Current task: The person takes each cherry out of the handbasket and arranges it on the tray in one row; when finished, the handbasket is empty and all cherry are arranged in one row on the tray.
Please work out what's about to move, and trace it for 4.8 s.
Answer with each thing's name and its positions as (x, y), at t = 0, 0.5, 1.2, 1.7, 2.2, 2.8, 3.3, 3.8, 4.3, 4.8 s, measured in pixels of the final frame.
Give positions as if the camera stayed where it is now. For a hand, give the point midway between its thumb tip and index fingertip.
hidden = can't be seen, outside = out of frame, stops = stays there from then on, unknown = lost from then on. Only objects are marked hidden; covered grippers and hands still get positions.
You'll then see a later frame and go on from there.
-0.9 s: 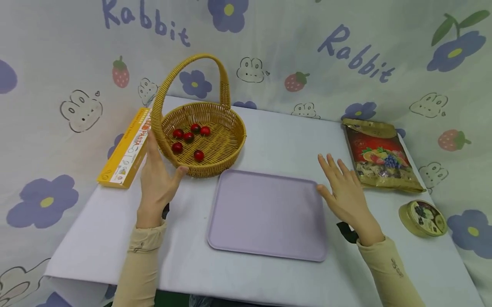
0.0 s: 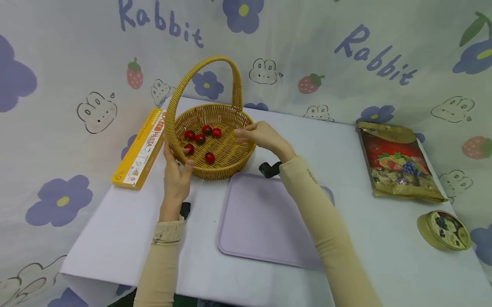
red cherry: (188, 149) (188, 149) (188, 149) (183, 147) (193, 139) (206, 127) (245, 139) (260, 166) (251, 176) (250, 178)
left hand: (171, 148) (173, 148) (176, 150) (175, 150) (181, 152) stops
right hand: (229, 133) (197, 146) (182, 147) (177, 145) (178, 141) (199, 126) (239, 136) (252, 166) (243, 176) (240, 178)

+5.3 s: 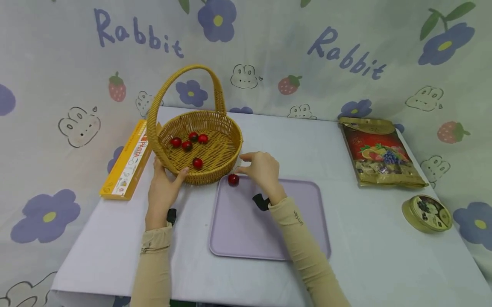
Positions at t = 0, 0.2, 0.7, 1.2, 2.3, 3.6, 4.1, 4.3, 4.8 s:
red cherry: (198, 163) (198, 163) (198, 163) (198, 163) (172, 162) (212, 135) (262, 166) (260, 175) (247, 179)
right hand: (231, 164) (226, 152) (200, 152) (191, 156) (162, 162) (203, 130) (256, 162) (256, 170) (247, 171)

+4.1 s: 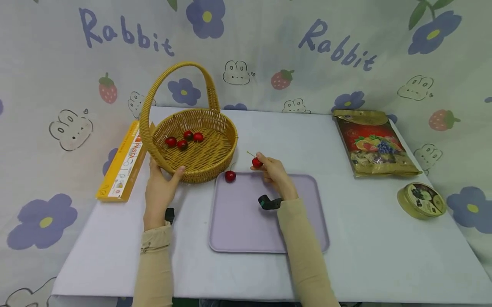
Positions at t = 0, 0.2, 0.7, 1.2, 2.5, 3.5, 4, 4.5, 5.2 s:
red cherry: (257, 162) (255, 171) (242, 176) (237, 177) hidden (245, 179) stops
red cherry: (171, 142) (171, 142) (171, 142) (171, 142) (171, 142) (171, 142) (167, 141) (164, 138) (187, 114)
right hand: (250, 158) (251, 166) (242, 167) (239, 169) (220, 129) (166, 140) (163, 137) (157, 135) (185, 113)

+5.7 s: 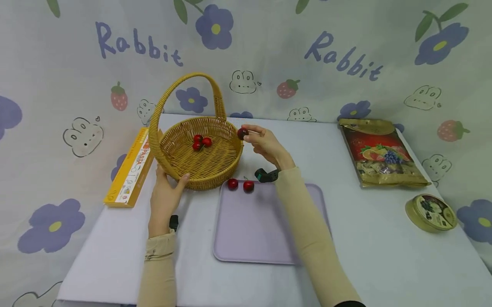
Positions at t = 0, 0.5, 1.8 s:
red cherry: (242, 133) (259, 171) (258, 187)
right hand: (238, 131) (254, 174) (239, 135)

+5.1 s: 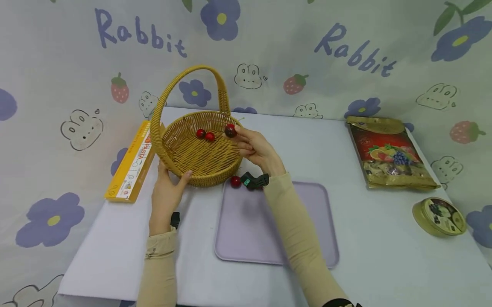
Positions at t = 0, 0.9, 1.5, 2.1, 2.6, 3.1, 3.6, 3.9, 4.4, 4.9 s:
red cherry: (231, 130) (276, 180) (273, 184) stops
red cherry: (201, 134) (201, 134) (201, 134) (201, 134) (201, 134) (201, 134) (201, 134) (201, 134) (190, 132) (189, 131)
right hand: (228, 128) (271, 177) (272, 177) (272, 151) (243, 126) (212, 125) (200, 131) (197, 131) (190, 128) (184, 126)

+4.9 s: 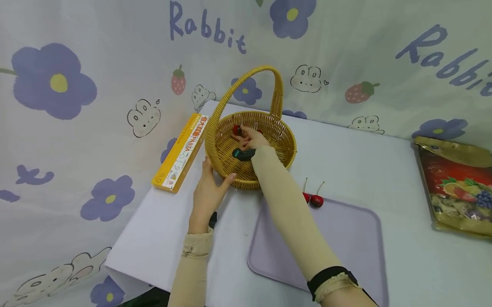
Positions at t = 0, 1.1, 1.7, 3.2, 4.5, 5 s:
red cherry: (237, 130) (251, 119) (297, 123) (339, 192) (338, 209) (338, 210)
right hand: (233, 125) (246, 116) (291, 120) (332, 188) (330, 202) (319, 136)

